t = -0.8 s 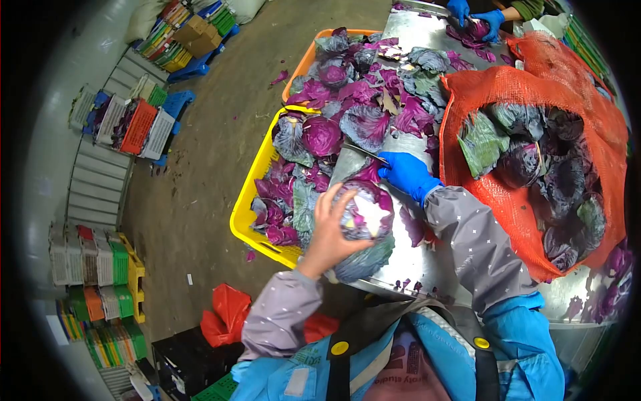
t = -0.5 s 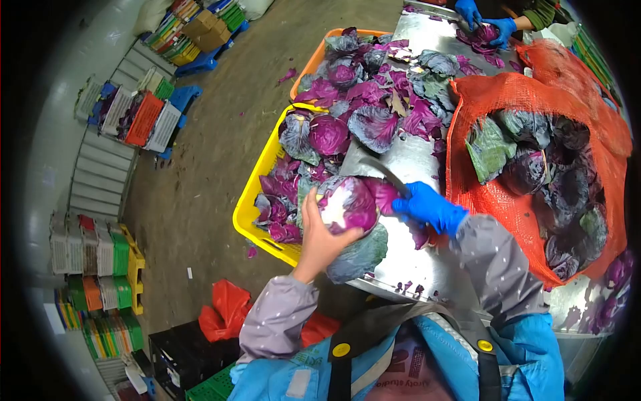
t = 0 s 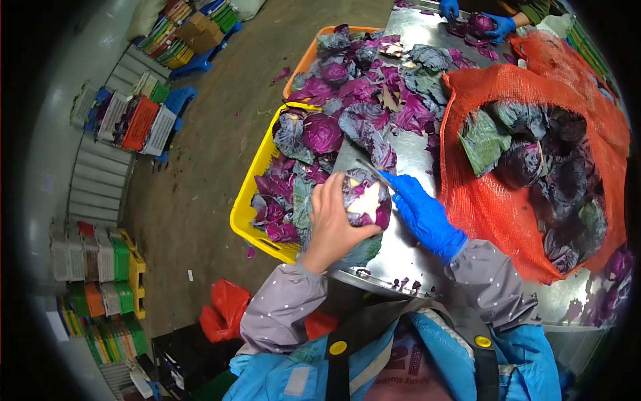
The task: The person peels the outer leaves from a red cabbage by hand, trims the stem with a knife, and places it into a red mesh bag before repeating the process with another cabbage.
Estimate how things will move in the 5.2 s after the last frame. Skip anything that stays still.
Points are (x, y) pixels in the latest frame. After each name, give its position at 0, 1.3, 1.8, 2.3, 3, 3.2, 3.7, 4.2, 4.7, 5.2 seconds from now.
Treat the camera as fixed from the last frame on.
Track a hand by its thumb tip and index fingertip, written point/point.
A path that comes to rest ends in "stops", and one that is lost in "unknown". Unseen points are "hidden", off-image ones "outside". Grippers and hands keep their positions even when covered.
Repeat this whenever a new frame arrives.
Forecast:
red cabbage head: (363, 202) (343, 212) (358, 203) (363, 199) (360, 213) (348, 206) (359, 199) (372, 201) (354, 199) (359, 197)
curved trimming knife: (379, 175) (399, 173) (362, 187) (351, 157) (382, 160) (391, 184) (367, 188) (375, 141) (387, 185) (377, 166)
large purple cabbage leaf: hidden hidden hidden hidden (362, 163) (398, 151) stops
left hand: (374, 229)/(340, 175) (350, 235)/(309, 198) (378, 225)/(336, 184) (377, 217)/(341, 177) (365, 243)/(343, 193) (353, 231)/(313, 188) (377, 217)/(335, 176) (387, 218)/(351, 176) (362, 212)/(323, 179) (371, 213)/(336, 171)
right hand: (396, 200)/(389, 171) (403, 198)/(403, 190) (382, 211)/(367, 181) (367, 170)/(363, 156) (384, 176)/(397, 177) (392, 199)/(401, 206) (390, 206)/(373, 178) (389, 165)/(378, 147) (398, 203)/(398, 189) (401, 198)/(390, 165)

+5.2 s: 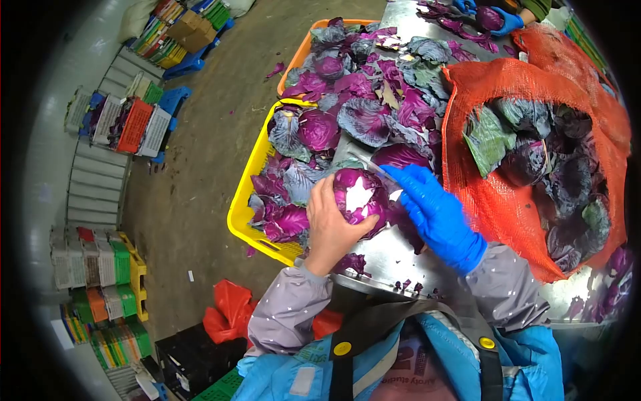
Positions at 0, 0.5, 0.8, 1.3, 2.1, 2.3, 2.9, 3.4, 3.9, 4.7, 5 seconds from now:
red cabbage head: (358, 200) (360, 195) (363, 192) (354, 212) (355, 210) (359, 214) (336, 223) (342, 221) (360, 202) (359, 221) (355, 224)
curved trimming knife: (377, 169) (358, 164) (350, 161) (398, 158) (351, 194) (353, 177) (367, 178) (357, 199) (366, 167) (358, 167) (360, 178)
left hand: (371, 217)/(333, 174) (373, 198)/(338, 165) (378, 198)/(341, 166) (354, 234)/(326, 187) (374, 225)/(331, 188) (374, 231)/(332, 191) (346, 244)/(307, 213) (347, 223)/(319, 192) (366, 205)/(340, 173) (365, 242)/(352, 196) (360, 245)/(342, 200)
right hand: (403, 203)/(390, 169) (379, 188)/(361, 161) (379, 182)/(360, 159) (399, 180)/(400, 177) (374, 210)/(360, 186) (366, 193)/(359, 164) (362, 203)/(372, 171) (365, 210)/(368, 201) (384, 180)/(387, 167) (369, 182)/(371, 166) (364, 200)/(369, 184)

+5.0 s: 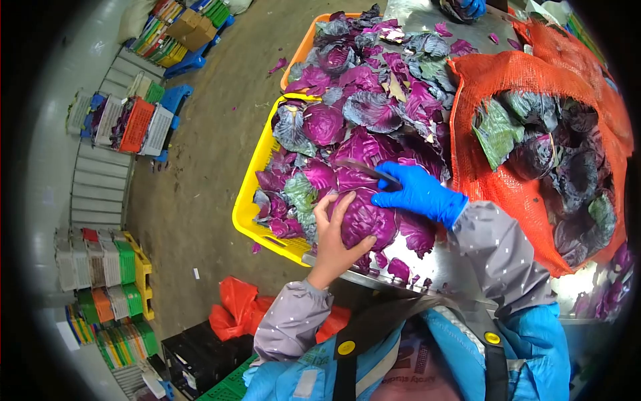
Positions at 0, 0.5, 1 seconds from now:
curved trimming knife: (369, 171) (378, 156) (391, 174)
left hand: (370, 240)/(351, 194) (373, 244)/(355, 202) (357, 231)/(329, 197)
right hand: (374, 194)/(377, 178) (386, 167)/(393, 167) (399, 198)/(404, 201)

